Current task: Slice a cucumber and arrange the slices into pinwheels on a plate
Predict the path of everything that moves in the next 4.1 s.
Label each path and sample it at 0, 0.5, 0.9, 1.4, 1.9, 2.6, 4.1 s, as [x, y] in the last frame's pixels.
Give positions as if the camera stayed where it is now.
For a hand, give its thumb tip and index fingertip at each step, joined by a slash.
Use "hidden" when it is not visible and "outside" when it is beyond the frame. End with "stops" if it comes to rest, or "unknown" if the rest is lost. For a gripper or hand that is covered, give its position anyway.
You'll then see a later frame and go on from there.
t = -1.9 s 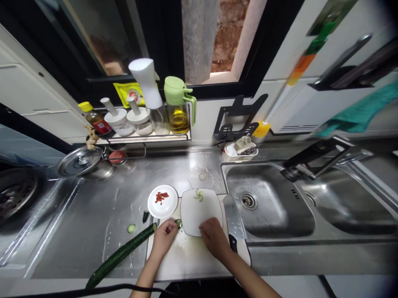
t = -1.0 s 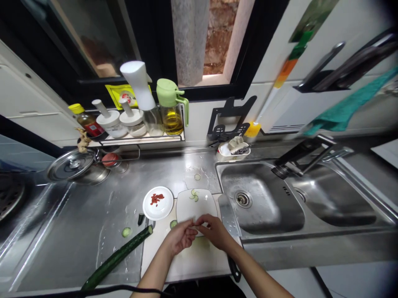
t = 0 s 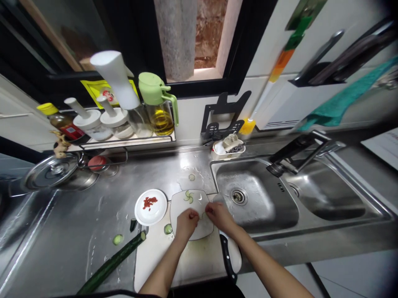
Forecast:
left hand: [197, 217]/[198, 216] [198, 214]/[200, 214] [198, 214]/[198, 211] [198, 212]/[200, 214] [198, 211]/[200, 213] [199, 212]/[200, 212] [168, 228]/[169, 222]
right hand: [209, 213]/[206, 214] [207, 207]/[207, 210] [207, 208]/[207, 209] [212, 221]/[207, 211] [213, 220]/[207, 209] [210, 216]/[206, 207] [209, 226]/[207, 219]

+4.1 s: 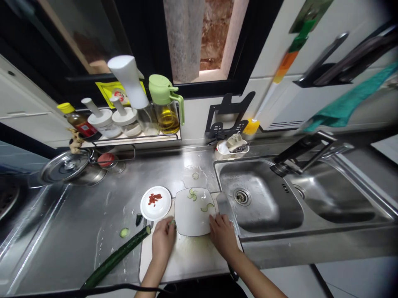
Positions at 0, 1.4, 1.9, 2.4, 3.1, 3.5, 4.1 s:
thin cucumber slice: hidden hidden hidden hidden [173, 225] [172, 225] [200, 233]
left hand: [173, 223]/[173, 218] [170, 225]/[176, 218] [170, 225]/[175, 222] [170, 223]/[173, 223] [169, 232]/[168, 234] [170, 226]/[171, 229] [198, 225]/[198, 229]
right hand: [213, 224]/[210, 216] [207, 232]/[205, 231] [207, 232]/[205, 231] [207, 231]/[205, 232] [179, 232]/[176, 229] [180, 230]/[179, 233] [204, 235]/[203, 236]

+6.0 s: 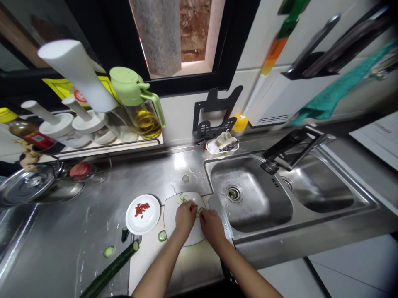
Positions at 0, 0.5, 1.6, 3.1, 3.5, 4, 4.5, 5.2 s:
thin cucumber slice: hidden hidden hidden [167, 235] [176, 238] [182, 237] [187, 232] [187, 232]
left hand: [194, 208]/[196, 208] [194, 207]/[196, 209] [157, 238]/[161, 228] [163, 240]/[165, 240] [173, 234]/[175, 236] [182, 233]/[182, 229] [184, 229]/[186, 223] [183, 230]/[189, 226]
right hand: [203, 215]/[201, 218] [204, 214]/[202, 216] [198, 241]/[196, 248] [182, 240]/[177, 238] [183, 236]/[180, 239] [187, 238]/[184, 238] [193, 236]/[190, 236] [191, 233]/[190, 237]

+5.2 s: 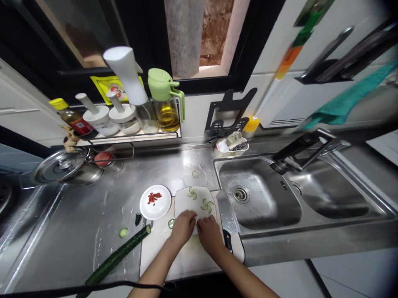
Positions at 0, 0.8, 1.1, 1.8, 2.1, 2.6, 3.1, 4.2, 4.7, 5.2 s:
thin cucumber slice: hidden hidden hidden hidden hidden [173, 224] [179, 226] [194, 221] [194, 222] [196, 224]
left hand: [192, 219]/[198, 217] [190, 225]/[198, 223] [190, 228]/[198, 225] [169, 226]/[172, 221] [169, 226]/[172, 220] [169, 224]/[171, 224] [176, 225]/[176, 226] [192, 222]/[191, 217] [190, 227]/[192, 226] [191, 228]/[194, 229]
right hand: [200, 223]/[199, 227] [203, 233]/[197, 231] [203, 235]/[197, 231] [203, 235]/[198, 232] [204, 235]/[198, 232] [203, 233]/[198, 232] [195, 227]/[190, 224] [199, 221]/[197, 223] stops

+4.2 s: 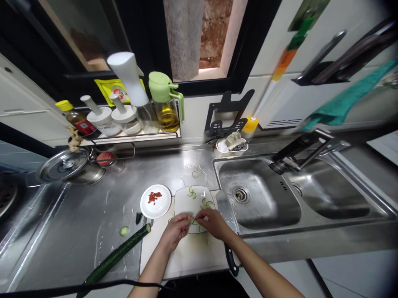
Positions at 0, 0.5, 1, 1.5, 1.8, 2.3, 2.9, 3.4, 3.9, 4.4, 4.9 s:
thin cucumber slice: hidden hidden hidden hidden hidden hidden [172, 223] [177, 224] [182, 223] [187, 221] [185, 214]
left hand: [192, 220]/[191, 216] [189, 225]/[191, 225] [190, 226]/[193, 228] [190, 227]/[192, 225] [190, 226]/[193, 227] [170, 224]/[169, 219] [167, 225]/[170, 226] [174, 226]/[172, 226] [180, 217]/[182, 224] [185, 221]/[186, 217] [181, 215]/[180, 211]
right hand: [198, 219]/[196, 221] [199, 219]/[197, 220] [199, 219]/[197, 221] [199, 218]/[198, 221] [199, 218]/[198, 221] [201, 221]/[201, 224] [201, 225]/[200, 228] [187, 226]/[182, 221] [187, 222]/[184, 223] [192, 222]/[187, 223] [192, 213]/[190, 214]

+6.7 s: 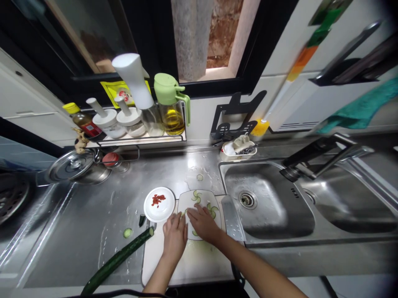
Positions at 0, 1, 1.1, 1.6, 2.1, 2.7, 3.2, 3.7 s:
thin cucumber slice: hidden hidden [175, 227] [177, 229] [183, 232] [187, 228] [185, 219] [184, 213]
left hand: [184, 224]/[185, 215] [171, 229]/[172, 225] [172, 229]/[173, 227] [174, 229]/[175, 227] [182, 230]/[182, 233] [185, 225]/[184, 223] [182, 217]/[183, 216] [181, 209]/[184, 212]
right hand: [193, 220]/[187, 213] [194, 229]/[190, 223] [194, 229]/[190, 224] [189, 228]/[184, 225] [188, 230]/[187, 233] [191, 230]/[189, 232] [192, 224]/[188, 226] [191, 215]/[187, 219]

